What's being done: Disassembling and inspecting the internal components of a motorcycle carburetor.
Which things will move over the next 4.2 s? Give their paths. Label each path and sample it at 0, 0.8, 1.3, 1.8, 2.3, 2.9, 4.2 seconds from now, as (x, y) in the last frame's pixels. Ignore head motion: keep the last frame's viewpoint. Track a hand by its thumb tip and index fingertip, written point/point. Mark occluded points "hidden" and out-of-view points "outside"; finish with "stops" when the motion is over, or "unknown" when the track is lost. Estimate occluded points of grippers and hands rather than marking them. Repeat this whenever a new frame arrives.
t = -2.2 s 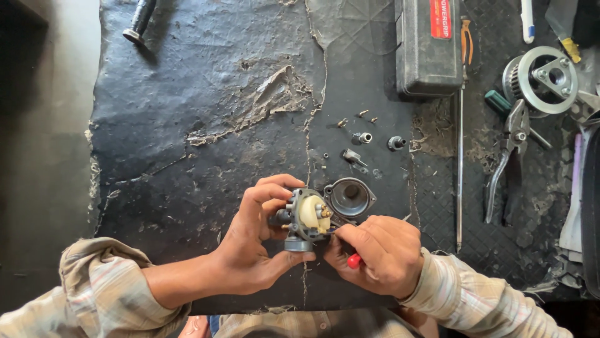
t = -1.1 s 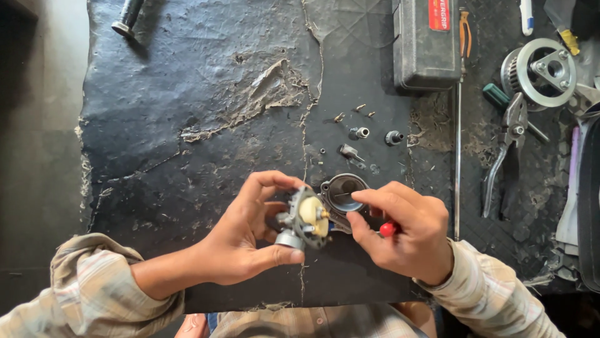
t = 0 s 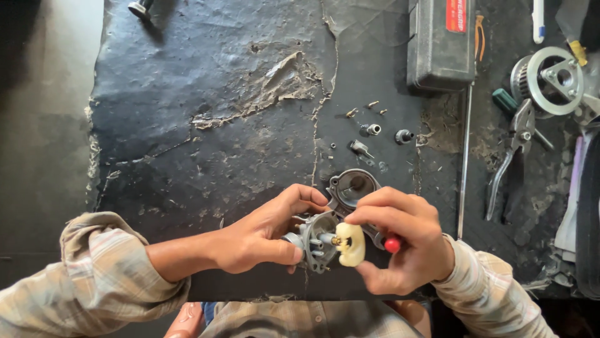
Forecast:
grey metal carburetor body: (314, 241) (307, 220) (306, 217) (303, 213) (302, 215) (301, 217) (303, 208)
red-handled screwdriver: (392, 244) (406, 203) (408, 196) (369, 253) (364, 247) (423, 235) (433, 225)
cream plastic carburetor float: (350, 244) (371, 200) (360, 191) stops
tiny float needle valve: hidden hidden (352, 232) hidden hidden (381, 239) (389, 242)
left hand: (298, 255)/(326, 203) (289, 236)/(314, 188) (284, 235)/(312, 186) (282, 231)/(308, 182) (282, 233)/(308, 183) (281, 235)/(306, 184) (286, 220)/(309, 183)
right hand: (360, 262)/(354, 219) (374, 220)/(375, 184) (374, 213)/(377, 172) (363, 252)/(356, 241) (356, 246)/(356, 237) (386, 244)/(389, 225) (397, 242)/(398, 226)

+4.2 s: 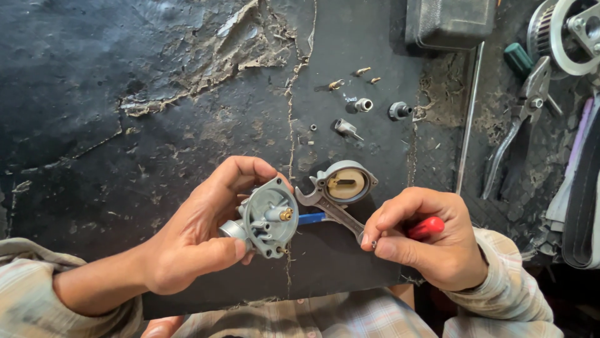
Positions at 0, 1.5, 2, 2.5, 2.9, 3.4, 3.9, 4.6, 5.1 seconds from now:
grey metal carburetor body: (268, 219) (260, 230) (256, 217) (257, 202) (261, 206) (254, 192) (263, 194) (261, 204) (254, 222)
red-handled screwdriver: (427, 227) (457, 222) (415, 237) (379, 191) (377, 185) (379, 201) (384, 201) (370, 184) (361, 192)
left hand: (244, 245)/(276, 179) (227, 258)/(273, 188) (231, 245)/(267, 174) (263, 244)/(260, 155) (266, 247)/(260, 156) (252, 233)/(254, 148) (252, 246)/(263, 126) (245, 228)/(261, 178) (261, 244)/(262, 179)
right hand: (383, 245)/(386, 228) (412, 187)/(421, 179) (491, 239)/(420, 216) (383, 201)/(393, 185) (383, 195)/(391, 179) (396, 187)/(400, 170) (404, 185)/(404, 171) (382, 190)/(389, 175) (375, 193)/(377, 177)

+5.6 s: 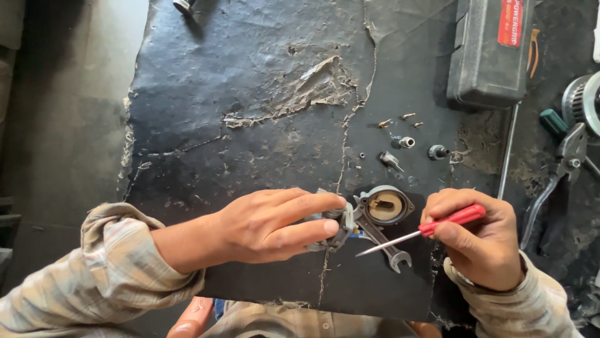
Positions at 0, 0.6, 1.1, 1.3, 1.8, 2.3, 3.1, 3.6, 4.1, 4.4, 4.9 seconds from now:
grey metal carburetor body: (337, 223) (321, 202) (324, 204) (323, 203) (322, 205) (321, 208) (322, 219) (318, 228) (331, 224) (333, 226) (331, 230)
red-handled screwdriver: (424, 231) (422, 212) (417, 208) (417, 206) (415, 208) (408, 211) (411, 223) (412, 239) (414, 246) (397, 239) (410, 236)
left hand: (312, 242)/(335, 222) (313, 230)/(331, 165) (309, 223)/(334, 179) (310, 223)/(336, 179) (316, 229)/(333, 178) (318, 230)/(334, 179) (317, 239)/(336, 188) (314, 249)/(335, 196) (314, 234)/(343, 218) (317, 234)/(343, 209) (323, 252)/(345, 204)
right hand: (439, 232)/(435, 220) (439, 219)/(440, 205) (434, 214)/(437, 201) (435, 212)/(438, 199) (431, 215)/(436, 201) (416, 217)/(411, 200) (416, 232)/(415, 207) (411, 249)/(415, 225) (427, 260)/(391, 228) (400, 256)/(377, 225) (400, 245)/(378, 224)

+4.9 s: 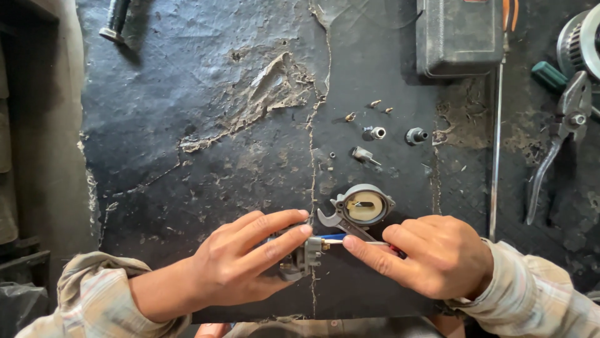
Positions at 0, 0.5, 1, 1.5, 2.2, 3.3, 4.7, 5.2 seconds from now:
red-handled screwdriver: (386, 245) (379, 241) (400, 246) (393, 225) (395, 223) (394, 222) (395, 222) (398, 225)
left hand: (298, 273)/(306, 226) (302, 277)/(302, 217) (302, 276)/(302, 223) (301, 272)/(298, 218) (298, 268)/(294, 215) (298, 270)/(297, 212) (300, 271)/(298, 214) (301, 273)/(298, 223)
right hand: (379, 255)/(349, 238) (374, 241)/(351, 232) (413, 239)/(399, 223) (404, 233)/(394, 207) (407, 219)/(402, 198) (407, 220)/(406, 194) (407, 226)/(412, 202) (413, 219)/(408, 193)

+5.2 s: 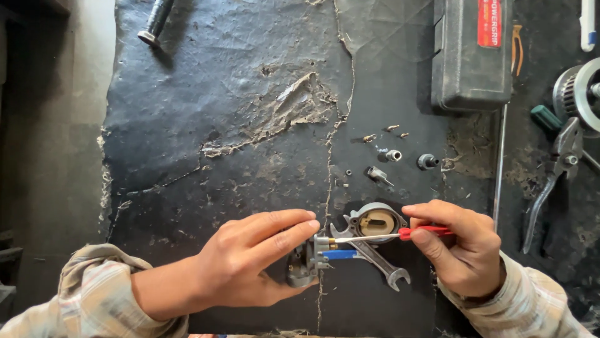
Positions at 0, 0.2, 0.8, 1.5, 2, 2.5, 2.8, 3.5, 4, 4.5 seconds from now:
left hand: (310, 274)/(314, 224) (314, 277)/(313, 222) (282, 272)/(305, 217) (282, 267)/(305, 213) (297, 282)/(305, 214) (310, 279)/(312, 212) (316, 278)/(314, 213) stops
right hand: (415, 230)/(412, 205) (413, 231)/(408, 208) (411, 233)/(412, 212) (415, 232)/(419, 217) (409, 244)/(417, 212) (412, 235)/(421, 213) (413, 230)/(416, 203) (412, 231)/(411, 206) (409, 228)/(412, 211) (403, 231)/(408, 214)

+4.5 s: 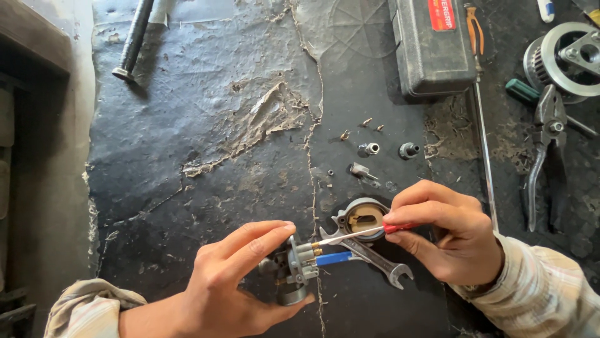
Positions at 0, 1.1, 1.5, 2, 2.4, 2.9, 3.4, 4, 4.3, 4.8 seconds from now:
grey metal carburetor body: (292, 268) (289, 267) (289, 268) (289, 272) (290, 272) (307, 279) stops
red-handled screwdriver: (384, 228) (382, 233) (383, 234) (381, 237) (395, 221) (369, 239) (372, 239) (369, 239) (374, 241) (382, 238)
left hand: (304, 294)/(291, 227) (302, 294)/(288, 227) (302, 296)/(289, 228) (303, 297)/(291, 230) (304, 300)/(292, 234) (312, 300)/(309, 244) (309, 298)/(314, 246) (306, 292)/(310, 242) (308, 295)/(312, 245) (305, 298)/(313, 250)
right hand: (390, 236)/(389, 218) (384, 237)/(388, 222) (380, 251)/(384, 215) (376, 241)/(382, 225) (384, 220)/(397, 212) (347, 260)/(361, 252) (346, 259)/(369, 254) (342, 256)/(366, 256) (344, 259)/(376, 258) (344, 262)/(381, 257)

